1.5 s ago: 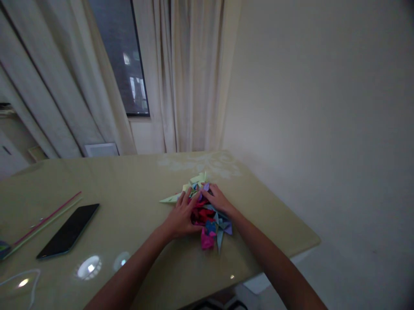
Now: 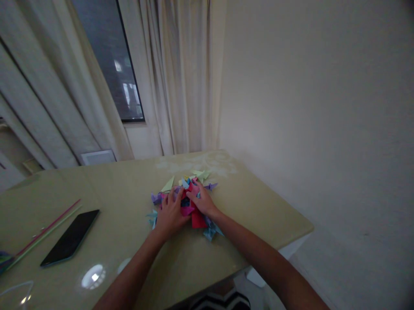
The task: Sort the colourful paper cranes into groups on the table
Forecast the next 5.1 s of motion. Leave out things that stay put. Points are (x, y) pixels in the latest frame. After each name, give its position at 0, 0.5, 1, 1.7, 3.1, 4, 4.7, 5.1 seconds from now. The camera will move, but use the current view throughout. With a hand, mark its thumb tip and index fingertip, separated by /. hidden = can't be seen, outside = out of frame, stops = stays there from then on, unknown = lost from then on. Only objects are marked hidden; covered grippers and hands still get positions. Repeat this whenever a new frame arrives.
pile of colourful paper cranes: (188, 203) (183, 204) (179, 200) (176, 203) (149, 210) (143, 211) stops
pink folded paper plane: hidden (192, 191) (199, 191) (209, 190) (224, 186) (207, 181) (206, 187) (198, 197)
light blue folded paper plane: hidden (208, 218) (208, 218) (208, 218) (187, 205) (165, 190) (175, 182) (195, 189)
left hand: (190, 211)/(183, 188) (164, 202)/(157, 187) (191, 201)/(181, 179) (167, 211)/(161, 192) (182, 213)/(189, 206) (155, 190)/(151, 190) (164, 190)/(163, 188) (188, 201)/(188, 200)
right hand: (187, 193)/(192, 182) (200, 176)/(203, 169) (174, 178)/(177, 184) (205, 199)/(205, 189) (223, 176)/(219, 180) (210, 184)/(212, 181) (203, 190)/(206, 188) (195, 197)/(196, 196)

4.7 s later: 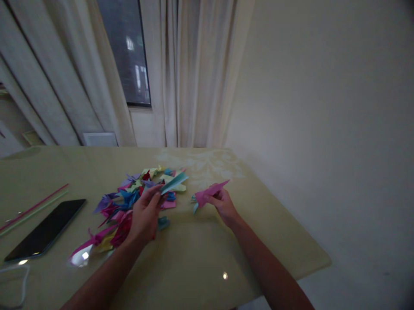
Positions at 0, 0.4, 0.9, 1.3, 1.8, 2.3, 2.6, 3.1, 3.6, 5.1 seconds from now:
pink folded paper plane: (208, 193) (198, 204) (191, 202) (193, 201) (193, 197) (196, 190) (201, 193) hidden hidden (205, 204)
light blue folded paper plane: (173, 183) (196, 195) (202, 188) (204, 192) (191, 189) (188, 190) (189, 190) (190, 194) (191, 193) hidden
left hand: (160, 190)/(159, 186) (186, 209)/(186, 205) (186, 211)/(189, 199) (190, 215)/(191, 204) (188, 212)/(187, 207) (180, 207)/(184, 194) (177, 209)/(184, 194) (176, 208)/(186, 196) (178, 208)/(186, 195) (182, 215)/(185, 213)
right hand: (205, 196)/(208, 193) (195, 204)/(196, 202) (197, 211)/(191, 195) (196, 213)/(193, 196) (197, 213)/(194, 195) (188, 221)/(190, 200) (190, 222)/(191, 203) (190, 223)/(190, 206) (188, 223)/(191, 204) (214, 192)/(211, 201)

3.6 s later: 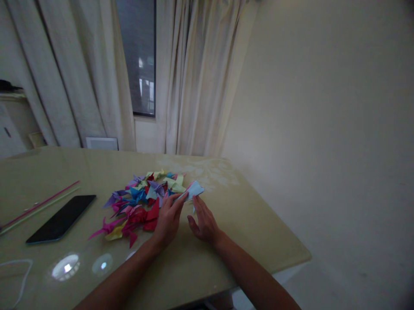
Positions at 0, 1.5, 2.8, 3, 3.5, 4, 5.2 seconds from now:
pink folded paper plane: hidden (203, 206) (203, 218) (204, 220) (203, 215) (203, 210) (205, 214)
left hand: (181, 203)/(188, 193) (184, 210)/(186, 210) (192, 222)/(198, 213) (194, 224)/(199, 214) (194, 219)/(196, 210) (189, 211)/(189, 206) (196, 220)/(199, 212)
right hand: (189, 217)/(193, 198) (212, 191)/(209, 200) (204, 200)/(207, 208) (205, 203)/(206, 207) (205, 201)/(208, 204) (208, 197)/(209, 201) (205, 201)/(206, 206)

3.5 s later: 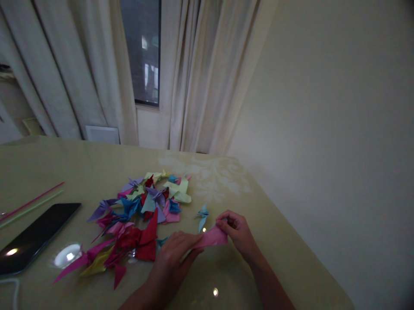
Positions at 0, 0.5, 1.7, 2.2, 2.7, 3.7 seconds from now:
pink folded paper plane: (212, 238) (212, 230) (213, 234) (217, 246) (216, 276) (210, 275)
small light blue paper crane: (203, 215) (203, 215) (203, 215) (203, 215) (203, 211) (208, 196)
left hand: (201, 249)/(204, 236) (196, 239)/(196, 229) (203, 247)/(207, 235) (206, 257)/(213, 252) (202, 284)/(207, 280) (201, 248)/(215, 246)
right hand: (216, 221)/(218, 223) (219, 216)/(220, 218) (215, 220)/(215, 224) (217, 215)/(213, 217) (204, 207)/(201, 204) (211, 196)/(209, 188)

